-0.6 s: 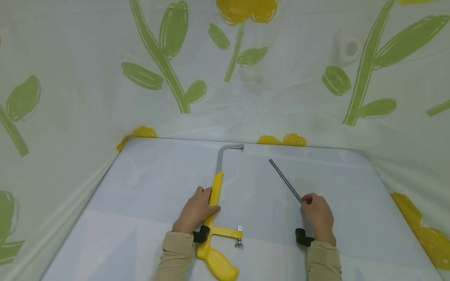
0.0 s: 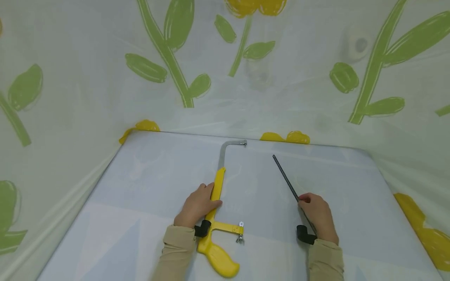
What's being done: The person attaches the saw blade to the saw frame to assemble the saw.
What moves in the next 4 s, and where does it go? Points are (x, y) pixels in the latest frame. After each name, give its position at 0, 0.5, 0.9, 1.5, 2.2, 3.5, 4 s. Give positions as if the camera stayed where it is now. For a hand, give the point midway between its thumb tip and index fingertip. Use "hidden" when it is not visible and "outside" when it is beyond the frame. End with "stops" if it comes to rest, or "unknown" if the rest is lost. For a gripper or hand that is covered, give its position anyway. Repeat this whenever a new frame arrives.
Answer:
thin metal saw blade: (293, 190) (292, 185) (291, 173) (267, 179) (248, 180) stops
right hand: (300, 202) (297, 192) (292, 183) (267, 183) (248, 183) (245, 186) (244, 185)

